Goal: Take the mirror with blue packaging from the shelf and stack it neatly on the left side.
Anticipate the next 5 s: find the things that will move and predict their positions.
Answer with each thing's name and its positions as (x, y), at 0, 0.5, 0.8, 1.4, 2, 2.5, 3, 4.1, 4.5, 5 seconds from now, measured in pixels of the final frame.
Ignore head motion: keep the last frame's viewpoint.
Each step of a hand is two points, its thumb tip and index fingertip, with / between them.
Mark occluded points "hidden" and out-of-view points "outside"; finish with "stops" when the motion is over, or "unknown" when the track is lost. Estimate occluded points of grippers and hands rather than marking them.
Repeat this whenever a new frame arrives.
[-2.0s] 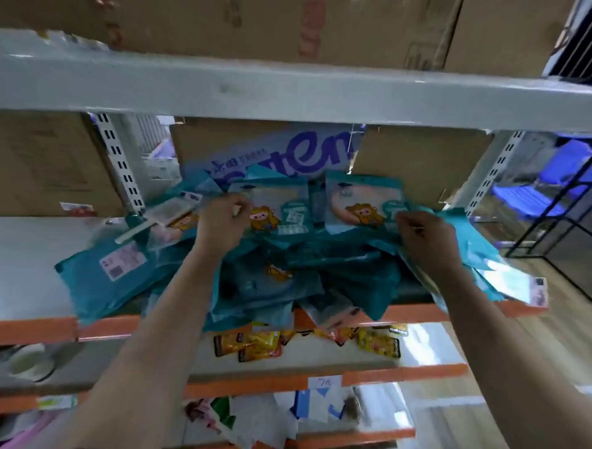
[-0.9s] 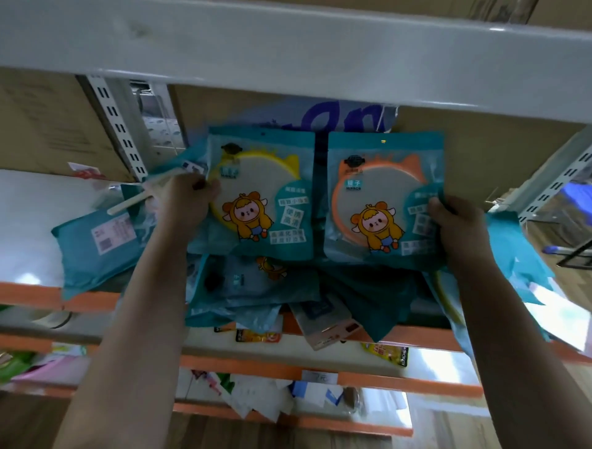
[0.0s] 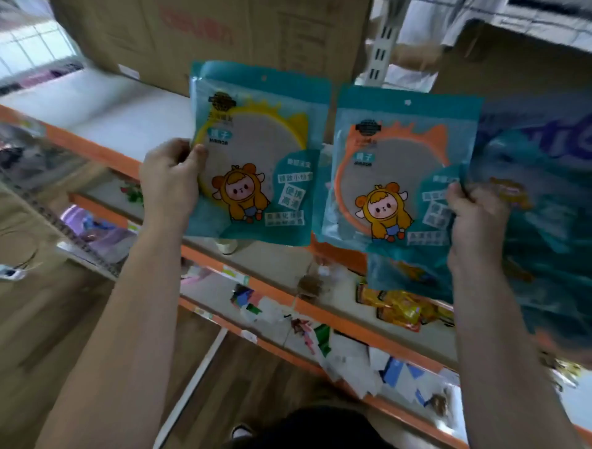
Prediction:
yellow mirror in blue packet: (257, 156) (148, 123) (108, 101) (72, 80) (78, 83) (81, 84) (41, 59) (32, 55) (43, 64) hidden
orange mirror in blue packet: (398, 174) (286, 135) (244, 113) (198, 112) (161, 123) (166, 127) (175, 125) stops
left hand: (202, 144)/(209, 147) (95, 110)/(107, 114) (59, 85)/(74, 95) (47, 72)/(56, 80) (72, 74)/(71, 77) (75, 76)/(72, 70) (60, 99)/(66, 101) (68, 94)/(78, 98) (136, 113)/(148, 110) (256, 188)/(272, 177)
right hand: (450, 182)/(446, 194) (307, 129)/(299, 126) (254, 102)/(245, 99) (194, 95)/(187, 95) (151, 104)/(147, 104) (155, 109)/(153, 111) (159, 107)/(165, 111) (169, 106)/(187, 108) (196, 138)/(213, 136) (305, 229)/(329, 223)

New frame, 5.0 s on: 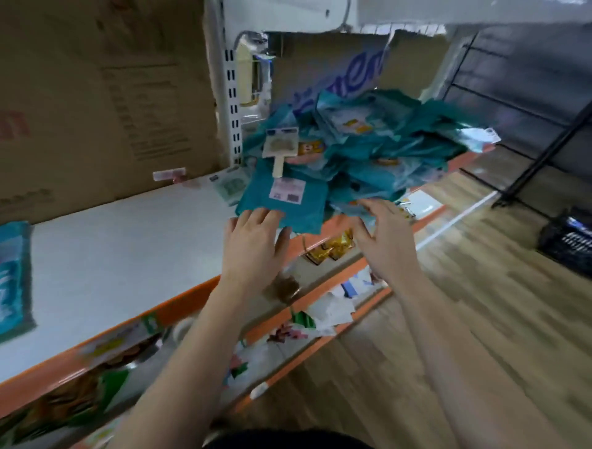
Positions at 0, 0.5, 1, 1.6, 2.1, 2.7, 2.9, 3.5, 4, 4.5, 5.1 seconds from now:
dark blue mirror in blue packet: (350, 118) (350, 118) (361, 119) (348, 133) (359, 140) (394, 138) (410, 133) (420, 133) (398, 130) (344, 156) (245, 217)
grey-blue mirror in blue packet: hidden hidden hidden hidden (367, 87) (367, 87) (368, 118) (372, 124) (381, 129) (338, 179) (160, 303)
left hand: (288, 227)/(283, 211) (363, 161)/(355, 154) (354, 121)/(348, 118) (350, 128)/(342, 126) (355, 135)/(347, 133) (354, 128)/(343, 130) (348, 122)/(336, 127) (343, 127)/(342, 126) (347, 143)/(352, 144) (294, 217)/(306, 212) (86, 364)/(117, 346)
right hand: (355, 218)/(358, 202) (422, 161)/(420, 156) (398, 115)/(402, 127) (370, 132)/(379, 119) (388, 134)/(395, 126) (421, 135)/(419, 135) (435, 131)/(433, 133) (446, 130)/(441, 135) (423, 123)/(417, 129) (373, 145)/(371, 150) (282, 198)/(277, 204)

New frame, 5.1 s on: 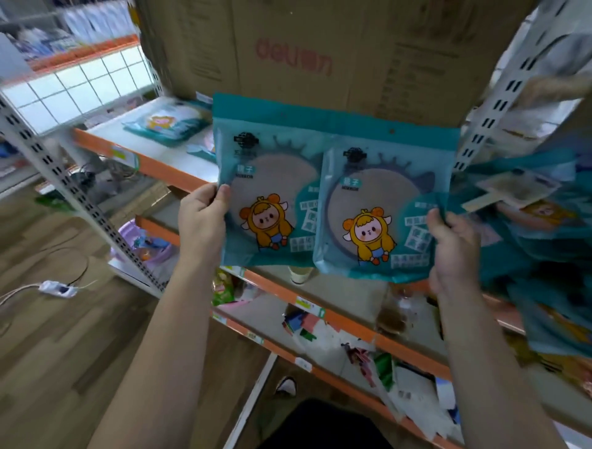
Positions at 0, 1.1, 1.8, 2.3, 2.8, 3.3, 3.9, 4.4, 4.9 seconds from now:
dark blue mirror in blue packet: (383, 199) (236, 123) (216, 125) (217, 125) (221, 124) (222, 128) (222, 130) (222, 130) hidden
grey-blue mirror in blue packet: (270, 183) (200, 126) (202, 140) (207, 142) (198, 133) (201, 136) (198, 140) (198, 140) hidden
left hand: (227, 185)/(242, 189) (155, 98)/(157, 103) (158, 100)/(155, 110) (157, 101)/(151, 97) (170, 124)/(174, 122) (172, 124)/(176, 124) (191, 115)/(197, 116) (288, 159)/(300, 157) (464, 251)/(469, 241)
right hand: (430, 210)/(419, 210) (275, 139)/(272, 141) (257, 143)/(253, 143) (255, 141)/(253, 142) (253, 130)/(255, 135) (244, 138)/(263, 141) (260, 136)/(272, 137) (342, 187)/(359, 185) (573, 312)/outside

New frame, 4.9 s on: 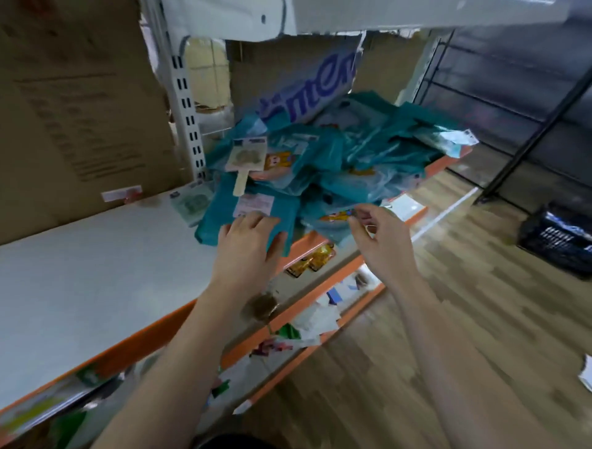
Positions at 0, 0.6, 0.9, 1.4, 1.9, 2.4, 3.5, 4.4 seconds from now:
light blue mirror in blue packet: hidden hidden (368, 145) (363, 143) (389, 125) (421, 136) (436, 140) (429, 152)
orange mirror in blue packet: (340, 118) (340, 118) (340, 118) (340, 118) (340, 118) (340, 118) (362, 146) (377, 146)
left hand: (281, 233)/(275, 222) (330, 160)/(321, 154) (325, 154)/(315, 148) (330, 156)/(318, 154) (352, 149)/(339, 147) (366, 150)/(351, 145) (369, 147)/(350, 132) (385, 124)/(375, 124)
right hand: (351, 217)/(355, 206) (386, 158)/(387, 167) (369, 131)/(375, 133) (364, 128)/(378, 137) (412, 125)/(413, 126) (445, 134)/(441, 133) (462, 144)/(460, 144) (453, 154)/(450, 152)

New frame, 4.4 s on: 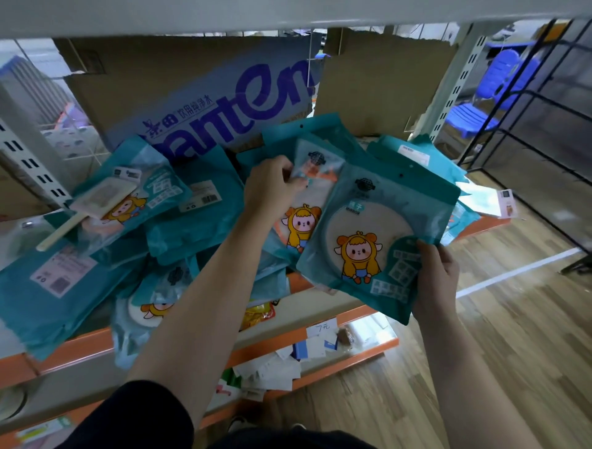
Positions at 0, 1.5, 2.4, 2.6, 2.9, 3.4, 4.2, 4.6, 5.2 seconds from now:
light blue mirror in blue packet: (377, 230) outside outside outside outside outside outside outside outside
orange mirror in blue packet: (307, 202) outside outside outside outside outside outside outside outside
left hand: (305, 176)/(293, 173) outside outside outside outside outside outside outside outside
right hand: (418, 241)/(412, 238) outside outside outside outside outside outside outside outside

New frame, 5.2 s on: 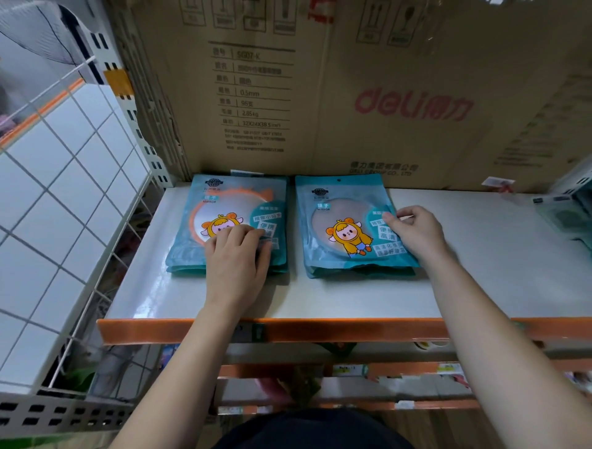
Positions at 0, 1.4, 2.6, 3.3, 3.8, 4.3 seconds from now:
left hand: (264, 242)/(259, 236) outside outside outside outside outside
right hand: (384, 213)/(396, 215) outside outside outside outside outside

